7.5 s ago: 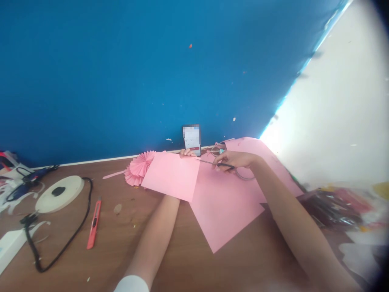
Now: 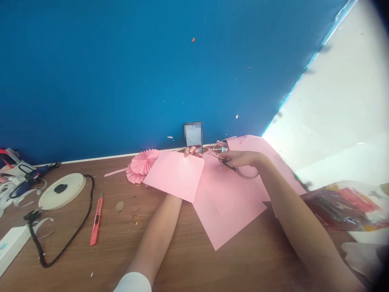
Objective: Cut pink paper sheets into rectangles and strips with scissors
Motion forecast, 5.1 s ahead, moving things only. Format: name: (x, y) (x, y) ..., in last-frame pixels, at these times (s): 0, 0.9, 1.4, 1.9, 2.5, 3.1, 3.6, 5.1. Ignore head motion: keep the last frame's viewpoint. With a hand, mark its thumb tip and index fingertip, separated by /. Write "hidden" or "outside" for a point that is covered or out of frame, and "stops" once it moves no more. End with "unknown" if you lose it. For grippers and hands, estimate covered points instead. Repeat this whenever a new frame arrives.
small pink paper sheet: (176, 174) (181, 156) (184, 161) (181, 159) (180, 157) stops
black-handled scissors: (222, 161) (207, 149) (208, 146) (205, 149) (211, 165) (210, 168) stops
left hand: (176, 151)/(185, 159) (193, 147)/(198, 145) (208, 156)/(207, 163) (200, 151)/(204, 160) (199, 152)/(200, 160) (197, 153)/(197, 160) (197, 150)/(198, 159) (198, 153)/(196, 162)
right hand: (223, 169)/(225, 165) (203, 157)/(204, 150) (204, 153)/(205, 146) (206, 154)/(202, 148) (210, 170)/(208, 167) (208, 175)/(207, 171) stops

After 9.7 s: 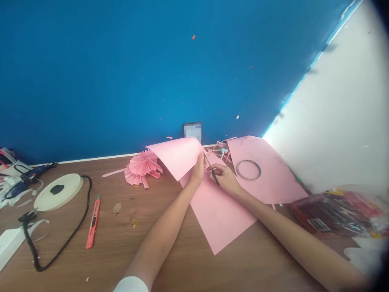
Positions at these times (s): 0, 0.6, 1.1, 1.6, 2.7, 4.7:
small pink paper sheet: (178, 156) (180, 155) (179, 155) (184, 159) (178, 154) (169, 170)
black-handled scissors: (212, 170) (214, 169) (214, 169) (214, 169) (214, 168) (208, 177)
left hand: (202, 152)/(203, 164) (203, 153)/(205, 165) (204, 153)/(205, 165) (204, 155)/(204, 165) (206, 157)/(205, 166) (168, 139)/(172, 143)
right hand: (210, 174)/(209, 172) (211, 173)/(208, 170) (213, 173)/(209, 171) (211, 174)/(208, 171) (210, 173)/(209, 171) (207, 183)/(206, 182)

